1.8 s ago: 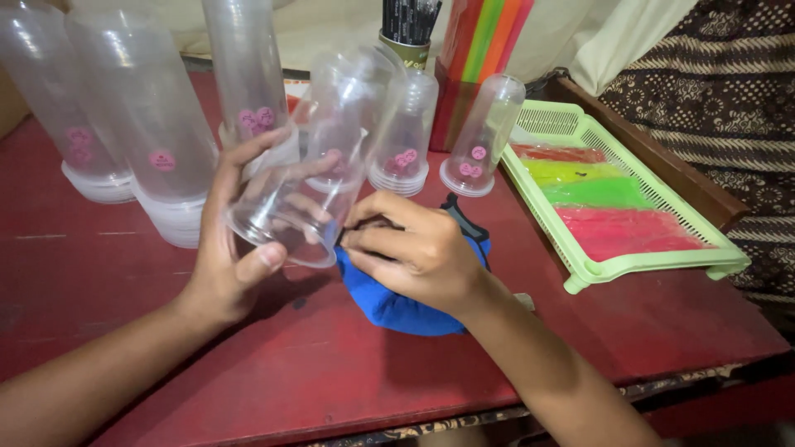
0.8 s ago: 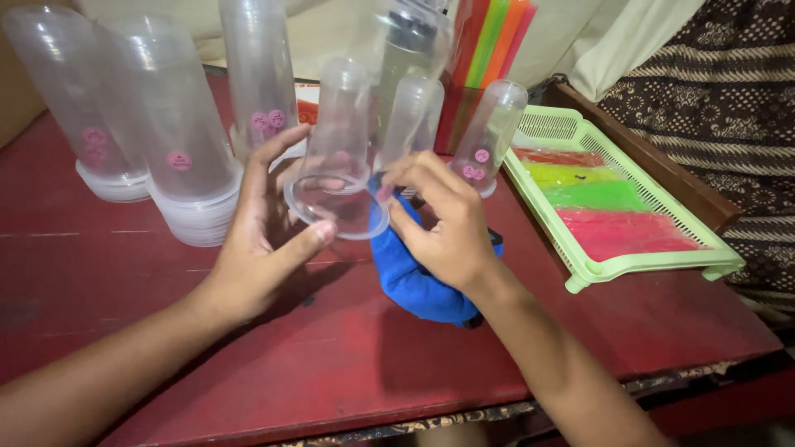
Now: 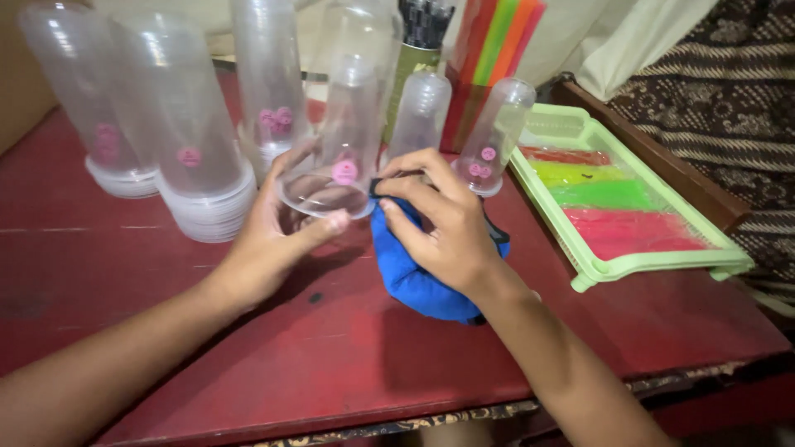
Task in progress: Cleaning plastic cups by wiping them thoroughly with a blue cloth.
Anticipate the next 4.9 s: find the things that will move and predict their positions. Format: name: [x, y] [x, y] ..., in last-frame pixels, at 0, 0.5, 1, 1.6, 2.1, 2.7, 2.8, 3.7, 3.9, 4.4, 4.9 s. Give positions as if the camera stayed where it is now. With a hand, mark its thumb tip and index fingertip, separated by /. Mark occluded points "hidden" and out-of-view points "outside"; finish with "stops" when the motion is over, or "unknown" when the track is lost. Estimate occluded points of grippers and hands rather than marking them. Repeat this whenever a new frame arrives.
clear plastic cup with pink sticker: [347, 109] [370, 132] [359, 125] [385, 117] [381, 116] [380, 190] [364, 225] [342, 280] [340, 275] [328, 266] [344, 299]
left hand: [341, 223]/[318, 145] [337, 241]/[349, 172] [324, 220]/[333, 158] [334, 218]/[320, 143] [308, 198]/[328, 155] [280, 203]/[355, 177] [270, 200]/[341, 185] [294, 175]/[356, 205] [299, 172]/[353, 210] [308, 173]/[347, 220] [321, 177]/[356, 222]
right hand: [382, 197]/[377, 191] [375, 201]/[372, 194] [376, 207]/[381, 189] [393, 203]/[385, 186] [375, 199]/[372, 192] [368, 211]/[365, 201] [360, 218]/[360, 209] [347, 234]/[361, 240] [354, 225]/[358, 227] [359, 215]/[355, 210] [359, 209]/[351, 202]

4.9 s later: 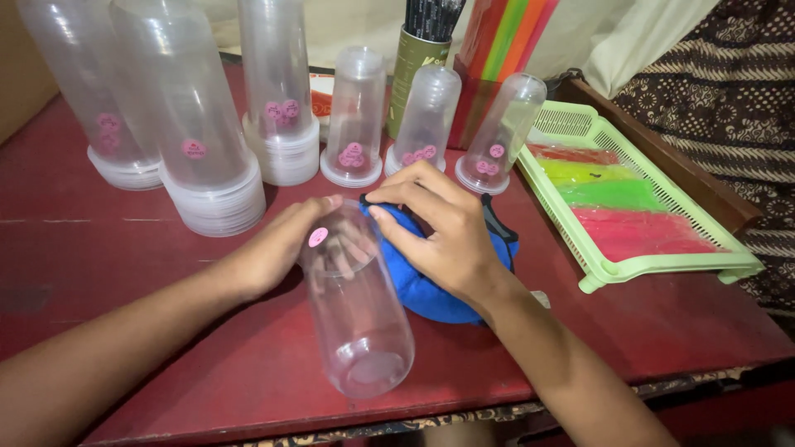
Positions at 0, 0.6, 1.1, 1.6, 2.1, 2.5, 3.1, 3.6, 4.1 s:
clear plastic cup with pink sticker: [354, 298] [353, 277] [355, 242] [366, 235] [363, 254] [378, 289] [378, 303] [407, 307] [406, 270]
blue cloth with black trim: [437, 269] [439, 271] [442, 273] [440, 272] [438, 272] [440, 271] [441, 270] [449, 263] [443, 249]
left hand: [333, 173]/[367, 220] [319, 172]/[367, 216] [300, 161]/[359, 194] [305, 167]/[360, 199] [320, 171]/[358, 200] [353, 199]/[365, 239] [340, 189]/[376, 233] [362, 212]/[376, 256] [348, 203]/[374, 206]
right hand: [373, 206]/[366, 199] [378, 213]/[380, 206] [361, 233]/[376, 229] [361, 233]/[380, 243] [374, 210]/[373, 208] [377, 208]/[374, 201] [378, 218]/[371, 209] [374, 225]/[374, 218] [392, 208]/[397, 192]

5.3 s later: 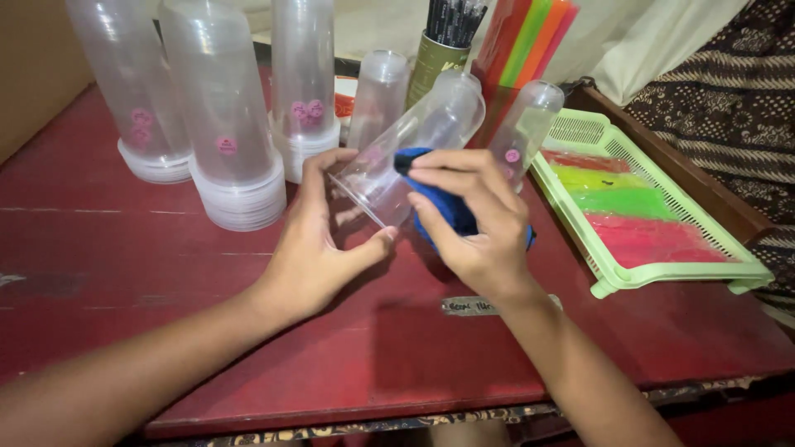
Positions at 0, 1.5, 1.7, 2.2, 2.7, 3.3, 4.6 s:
clear plastic cup with pink sticker: [407, 151] [408, 166] [413, 169] [411, 140] [406, 167] [413, 175] [406, 158]
blue cloth with black trim: [455, 206] [474, 210] [485, 198] [428, 248] [434, 236] [486, 206] [444, 234]
left hand: [395, 232]/[359, 158] [384, 228]/[360, 164] [385, 230]/[364, 170] [352, 192]/[346, 155] [350, 198]/[360, 172] [351, 207]/[369, 175] [345, 196]/[353, 168]
right hand: [414, 190]/[417, 172] [480, 149]/[481, 130] [504, 138]/[506, 115] [391, 224]/[381, 204] [417, 193]/[418, 182] [511, 147]/[513, 127] [430, 185]/[429, 172]

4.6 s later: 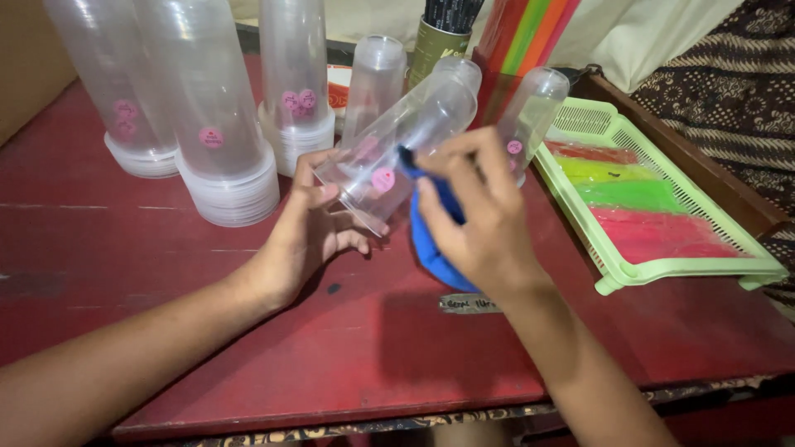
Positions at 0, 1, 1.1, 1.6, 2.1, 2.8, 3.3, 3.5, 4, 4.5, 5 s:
clear plastic cup with pink sticker: [400, 149] [404, 150] [406, 153] [399, 167] [404, 164] [402, 156] [417, 174] [414, 163] [406, 136] [406, 155] [415, 170]
blue cloth with black trim: [440, 228] [451, 226] [451, 227] [448, 219] [458, 203] [436, 226] [494, 187] [469, 197] [450, 227] [482, 192] [494, 195]
left hand: [337, 190]/[346, 161] [321, 177]/[362, 175] [319, 176]/[365, 173] [313, 179]/[382, 248] [354, 198]/[359, 179] [363, 208]/[355, 168] [369, 224]/[368, 179] [365, 219]/[362, 173] [348, 197]/[355, 168] [340, 190]/[357, 165] [360, 227]/[354, 163]
right hand: [424, 177]/[423, 163] [375, 228]/[368, 207] [368, 234]/[364, 214] [437, 163]/[433, 152] [461, 145]/[455, 122] [420, 174]/[409, 157] [514, 124]/[511, 104] [474, 145]/[474, 122] [389, 220]/[375, 202] [487, 131]/[487, 116] [523, 128]/[509, 116]

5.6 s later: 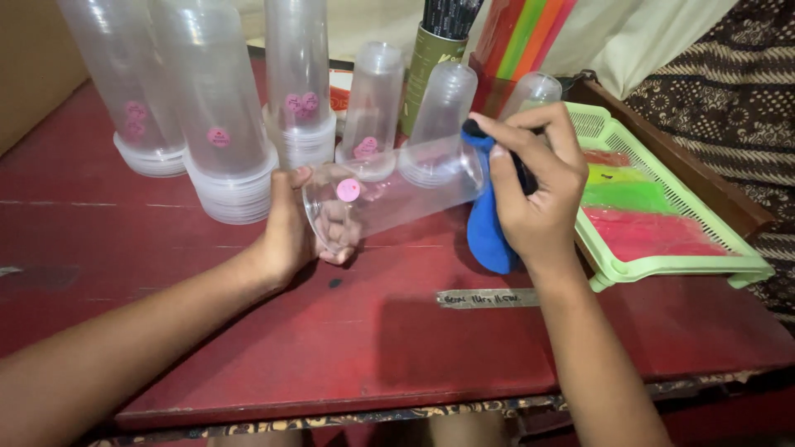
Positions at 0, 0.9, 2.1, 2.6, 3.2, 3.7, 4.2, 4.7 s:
clear plastic cup with pink sticker: [391, 189] [401, 165] [412, 184] [411, 170] [414, 154] [408, 142] [412, 158] [398, 136]
blue cloth with black trim: [491, 205] [487, 196] [492, 205] [495, 195] [438, 223] [439, 227] [489, 190] [427, 234]
left hand: [303, 172]/[354, 187] [311, 173]/[352, 167] [319, 198]/[354, 174] [346, 196]/[355, 153] [394, 226]/[363, 149] [377, 214]/[351, 157] [393, 240]/[362, 163] [384, 211]/[347, 151]
right hand: [497, 140]/[476, 113] [497, 134]/[487, 123] [503, 139]/[487, 134] [513, 125]/[511, 112] [413, 186]/[405, 160] [415, 177]/[412, 161] [507, 123]/[502, 101] [400, 203]/[381, 180]

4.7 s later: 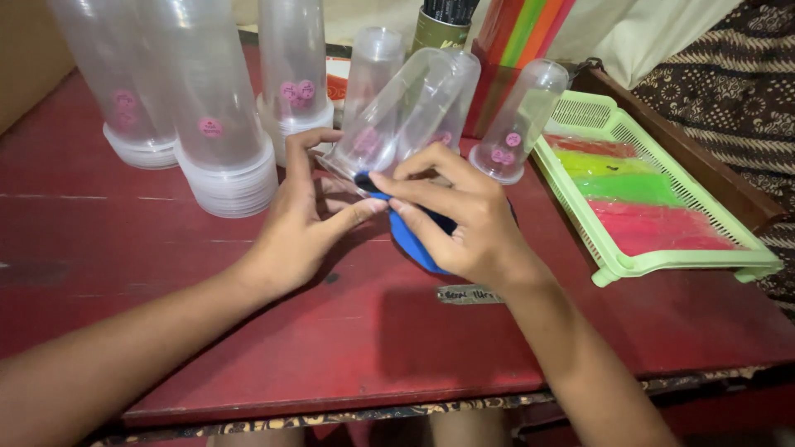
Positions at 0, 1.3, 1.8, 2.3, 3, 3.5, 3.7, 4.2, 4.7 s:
clear plastic cup with pink sticker: [395, 127] [391, 141] [393, 145] [410, 160] [411, 157] [413, 148] [407, 146] [412, 165] [408, 158]
blue cloth with black trim: [425, 230] [431, 215] [444, 227] [462, 193] [492, 182] [429, 199] [463, 211] [494, 184] [438, 205]
left hand: [380, 205]/[342, 143] [376, 200]/[347, 145] [378, 204]/[346, 142] [377, 226]/[357, 150] [368, 220]/[354, 149] [387, 231]/[356, 147] [382, 235]/[354, 143] [364, 223]/[366, 169] [352, 200]/[368, 173]
right hand: [396, 197]/[376, 173] [413, 170]/[404, 147] [390, 191]/[381, 173] [461, 135]/[456, 117] [520, 114]/[519, 101] [410, 183]/[403, 157] [384, 216]/[374, 186] [498, 121]/[499, 98] [429, 169]/[431, 143]

